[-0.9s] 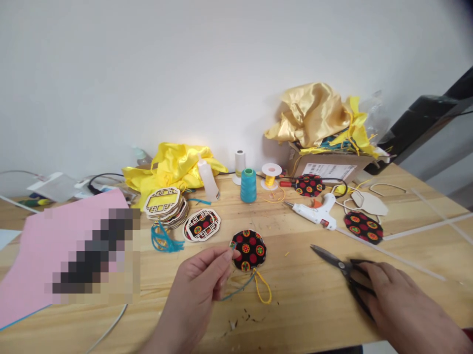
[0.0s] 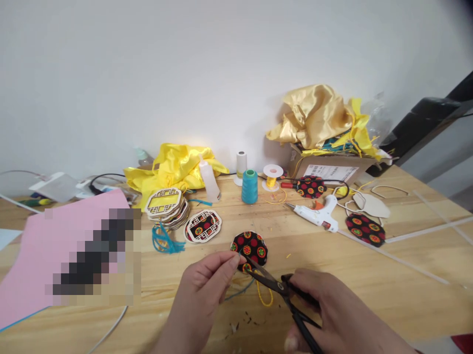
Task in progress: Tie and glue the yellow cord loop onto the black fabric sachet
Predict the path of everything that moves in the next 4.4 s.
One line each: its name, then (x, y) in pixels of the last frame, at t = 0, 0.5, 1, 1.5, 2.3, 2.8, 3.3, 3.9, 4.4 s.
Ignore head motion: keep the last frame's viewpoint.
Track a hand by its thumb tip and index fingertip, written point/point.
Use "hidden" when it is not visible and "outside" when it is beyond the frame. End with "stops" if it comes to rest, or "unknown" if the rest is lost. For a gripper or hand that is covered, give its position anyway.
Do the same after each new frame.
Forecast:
large black scissors: (288, 294) (282, 290) (284, 291) (285, 291) (330, 283) (357, 278) stops
teal cord strand: (234, 293) (244, 288) (246, 288) (246, 289) (228, 293) (245, 286) (247, 276) (247, 272) (205, 261)
left hand: (240, 259)/(246, 258) (250, 267)/(260, 268) (251, 268)/(262, 270) (252, 270)/(262, 273) (217, 236)/(238, 242) (226, 242)/(249, 242) (233, 253)/(258, 253) (254, 270)/(259, 279) (209, 270)/(208, 276)
right hand: (285, 334)/(295, 316) (276, 317)/(279, 308) (280, 316)/(283, 318) (279, 312)/(289, 315) unknown

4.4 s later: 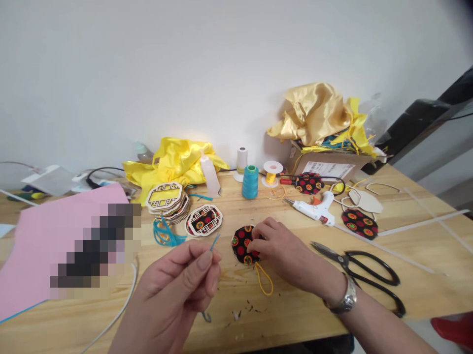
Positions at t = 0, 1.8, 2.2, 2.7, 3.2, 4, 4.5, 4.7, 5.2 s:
teal cord strand: (211, 250) (226, 287) (239, 273) (241, 274) (241, 274) (249, 252) (271, 230) (272, 220) (259, 261)
left hand: (216, 258)/(214, 264) (228, 244)/(235, 243) (243, 246)/(248, 242) (244, 243)/(247, 237) (243, 243)/(248, 241) (253, 255)/(264, 255) (241, 248)/(252, 247) (221, 240)/(223, 220) (258, 261)/(263, 276)
right hand: (259, 252)/(251, 257) (274, 190)/(272, 197) (251, 244)/(247, 251) (251, 255)/(244, 261) (249, 257)/(243, 265) (254, 245)/(251, 252) (285, 222)/(286, 233) (287, 211)/(288, 222) (262, 295)/(264, 318)

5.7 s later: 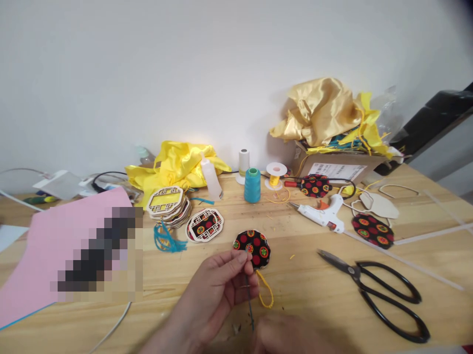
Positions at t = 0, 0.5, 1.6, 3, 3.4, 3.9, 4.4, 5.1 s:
large black scissors: (364, 281) (364, 281) (364, 281) (364, 281) (363, 280) (317, 307) (291, 310) (289, 304)
teal cord strand: (248, 293) (242, 296) (228, 288) (231, 287) (223, 339) (221, 337) (226, 332) (228, 332)
left hand: (250, 255)/(251, 261) (246, 246)/(250, 249) (238, 227)/(242, 231) (231, 272)/(234, 280) (238, 268)/(242, 272) (239, 269)/(242, 275) (249, 275)/(254, 282) (254, 277)/(261, 288)

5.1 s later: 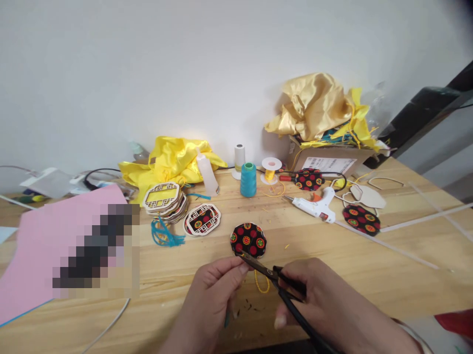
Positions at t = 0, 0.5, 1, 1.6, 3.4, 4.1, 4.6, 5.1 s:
large black scissors: (283, 286) (303, 294) (353, 265) stops
teal cord strand: (227, 315) (226, 308) (230, 298) (242, 272) (238, 286) (235, 295) (227, 293) (226, 291)
left hand: (250, 265)/(257, 274) (240, 254)/(246, 257) (216, 237)/(242, 239) (226, 243)/(249, 242) (246, 262)/(249, 276) (234, 254)/(239, 255) (230, 252)/(234, 256) (227, 252)/(231, 257)
right hand: (283, 306)/(286, 319) (313, 310)/(315, 304) (356, 266)/(356, 265) (245, 272)/(240, 262) (273, 287)/(258, 283) unknown

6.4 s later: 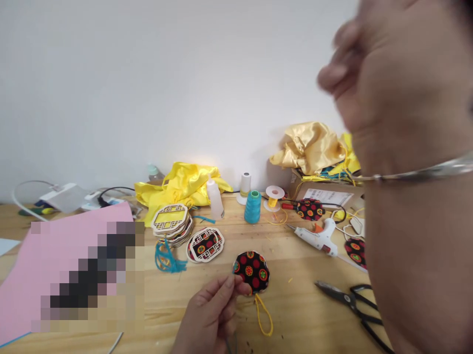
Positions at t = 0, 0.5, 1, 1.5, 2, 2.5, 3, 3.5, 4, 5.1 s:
teal cord strand: (235, 269) (239, 275) (240, 280) (243, 280) (245, 279) (245, 282) (248, 303) (252, 290) (257, 292) (229, 345)
left hand: (240, 277)/(242, 281) (242, 277)/(249, 283) (243, 278)/(250, 281) (247, 277)/(252, 283) (249, 279)/(255, 284) (250, 281)/(259, 288) (255, 284)/(262, 291) (258, 288)/(260, 302) (260, 293)/(263, 308) (230, 279)/(235, 283)
right hand: (328, 55)/(296, 87) (266, 274)/(261, 280) (253, 305)/(246, 308) (255, 306)/(248, 311) (255, 311)/(249, 320) (258, 309)/(248, 317) (256, 314)/(243, 310) (262, 291)/(260, 289) (260, 287)/(260, 300) (259, 299)/(255, 307)

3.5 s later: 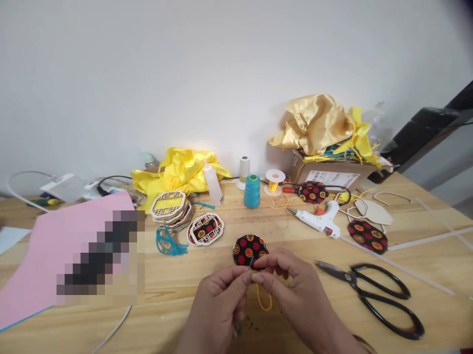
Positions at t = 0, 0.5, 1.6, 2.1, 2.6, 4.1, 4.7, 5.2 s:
teal cord strand: (250, 270) (255, 271) (226, 320) (220, 325) (241, 274) (248, 269) (254, 278) (250, 281)
left hand: (255, 268)/(258, 281) (257, 272)/(261, 286) (226, 260)/(232, 264) (225, 261)/(230, 263) (247, 268)/(252, 273) (249, 270)/(256, 272) (255, 281)/(264, 289) (256, 281)/(261, 306)
right hand: (260, 270)/(257, 269) (258, 267)/(257, 280) (258, 278)/(255, 285) (256, 278)/(253, 287) (257, 281)/(253, 292) (264, 270)/(258, 269) (252, 283)/(249, 275) (251, 277)/(251, 286)

